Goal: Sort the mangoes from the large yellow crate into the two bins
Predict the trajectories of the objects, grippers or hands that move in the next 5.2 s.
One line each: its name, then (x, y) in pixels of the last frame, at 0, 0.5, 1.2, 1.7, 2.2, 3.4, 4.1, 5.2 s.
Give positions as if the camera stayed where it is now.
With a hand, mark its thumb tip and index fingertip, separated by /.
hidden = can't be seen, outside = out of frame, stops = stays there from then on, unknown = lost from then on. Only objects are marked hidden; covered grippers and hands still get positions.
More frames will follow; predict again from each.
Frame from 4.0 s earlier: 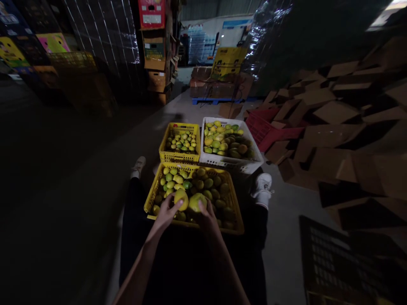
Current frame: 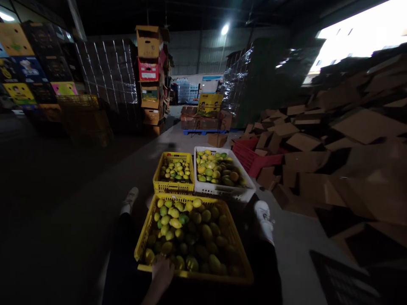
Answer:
yellow-green mango: hidden hidden hidden hidden hidden (171, 248) (171, 250) (171, 231)
yellow-green mango: hidden hidden hidden hidden (196, 250) (186, 257) (188, 252) (190, 232)
left hand: (169, 263)/(172, 268) (168, 262)/(170, 268) (173, 263)/(171, 272) (172, 266)/(170, 275) (173, 267)/(171, 267) (169, 244)/(174, 246) (177, 262)/(172, 237) (172, 230)/(173, 219)

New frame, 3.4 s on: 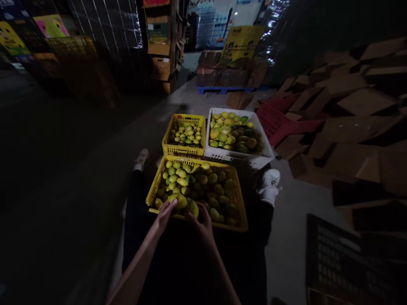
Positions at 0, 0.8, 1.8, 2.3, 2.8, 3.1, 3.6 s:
yellow-green mango: (178, 202) (178, 204) (179, 190) (177, 189) (179, 194) (178, 201) (179, 198)
yellow-green mango: (191, 209) (194, 206) (197, 192) (193, 191) (196, 194) (196, 199) (197, 203)
left hand: (177, 199)/(181, 200) (183, 212)/(180, 194) (180, 190)/(181, 180) (176, 197)/(174, 182) (174, 197)/(179, 187) (182, 207)/(183, 191) (177, 201)/(177, 185)
right hand: (188, 212)/(193, 204) (188, 214)/(201, 205) (196, 189)/(202, 186) (191, 195)/(197, 185) (198, 194)/(196, 188) (190, 207)/(192, 193) (197, 205)/(197, 196)

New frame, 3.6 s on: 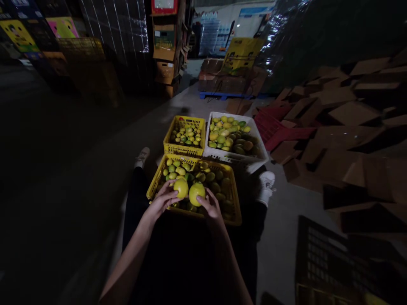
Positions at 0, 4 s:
left hand: (178, 191)/(179, 178) (177, 203)/(180, 200)
right hand: (196, 196)/(197, 189) (207, 187)/(205, 177)

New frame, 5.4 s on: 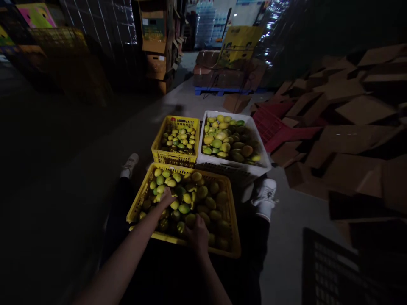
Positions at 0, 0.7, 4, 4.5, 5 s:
yellow mango: (190, 220) (190, 220) (167, 236) (176, 233) (176, 230)
left hand: (175, 197)/(172, 188) (175, 201)/(174, 189) (145, 207)/(151, 203) (144, 209)/(151, 202) (147, 207)/(149, 203)
right hand: (189, 223)/(196, 214) (187, 224)/(195, 214) (173, 221)/(166, 220) (164, 231)/(172, 218) (184, 219)/(174, 212)

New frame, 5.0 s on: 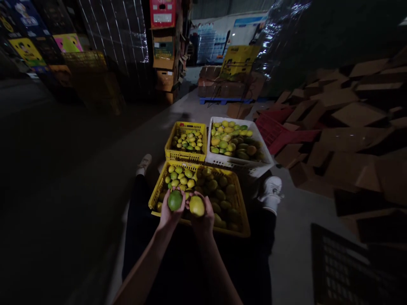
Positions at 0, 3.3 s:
left hand: (171, 190)/(172, 187) (174, 211)/(174, 215)
right hand: (204, 197)/(194, 193) (213, 238)/(210, 239)

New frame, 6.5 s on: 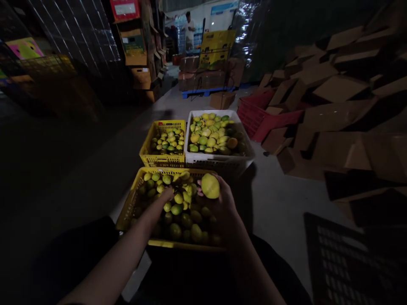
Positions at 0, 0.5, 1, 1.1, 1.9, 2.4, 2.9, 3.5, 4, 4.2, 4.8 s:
large yellow mango: (211, 186) (195, 190) (182, 193) (181, 192) (184, 182) (182, 183) (180, 183) (185, 182) (181, 182) (181, 182) (178, 185)
round yellow mango: hidden (172, 188) (149, 179) (155, 175) (161, 176) (163, 180) (162, 181) (166, 185) (163, 183) (162, 182) (159, 183)

